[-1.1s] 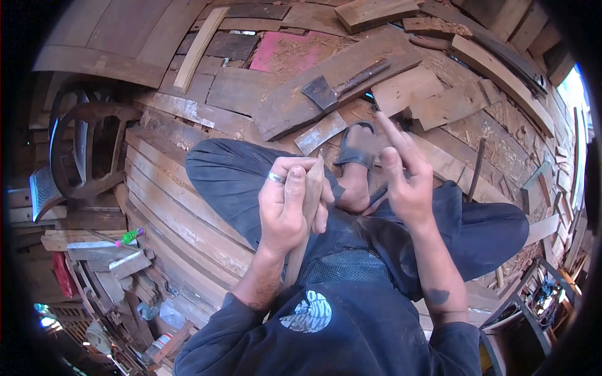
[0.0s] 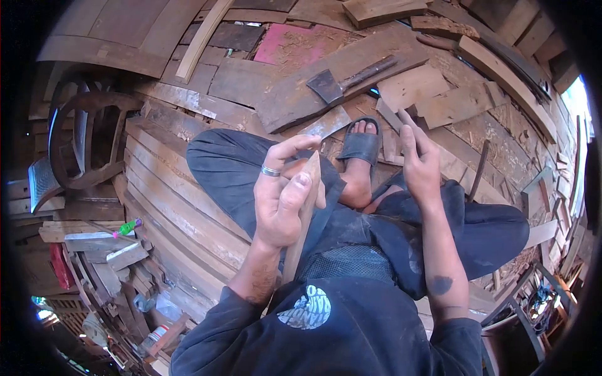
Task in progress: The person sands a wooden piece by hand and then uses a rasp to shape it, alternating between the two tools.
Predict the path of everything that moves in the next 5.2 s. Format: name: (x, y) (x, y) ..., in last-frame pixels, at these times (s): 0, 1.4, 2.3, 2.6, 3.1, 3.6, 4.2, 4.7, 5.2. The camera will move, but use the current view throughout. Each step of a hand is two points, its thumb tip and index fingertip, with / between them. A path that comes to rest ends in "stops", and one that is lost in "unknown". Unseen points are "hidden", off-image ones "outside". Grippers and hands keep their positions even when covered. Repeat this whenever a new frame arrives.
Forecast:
flat metal rasp: (408, 123) (395, 128) (388, 128) stops
left hand: (305, 175)/(308, 134) (324, 180)/(323, 150) (298, 144)/(316, 183) (307, 143)/(316, 180) (306, 136)/(320, 178) (312, 135)/(321, 177) (314, 140)/(320, 178) stops
right hand: (406, 126)/(403, 112) (403, 133)/(396, 149) (399, 133)/(393, 153) (398, 133)/(391, 148) (396, 133)/(388, 132) (397, 132)/(388, 132) (398, 133)/(389, 132) (401, 131)/(395, 149) (399, 131)/(395, 150)

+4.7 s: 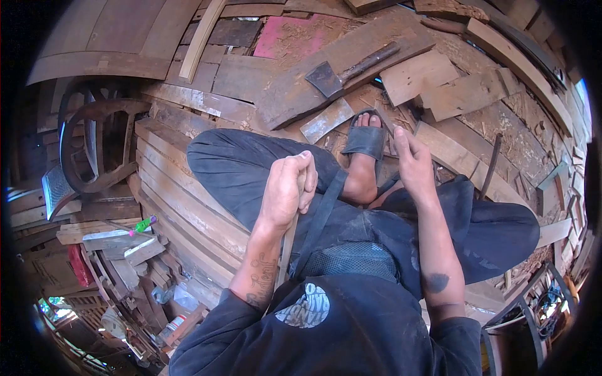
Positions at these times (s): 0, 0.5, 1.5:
left hand: (300, 147)/(307, 185) (301, 149)/(307, 186) (284, 156)/(312, 148)

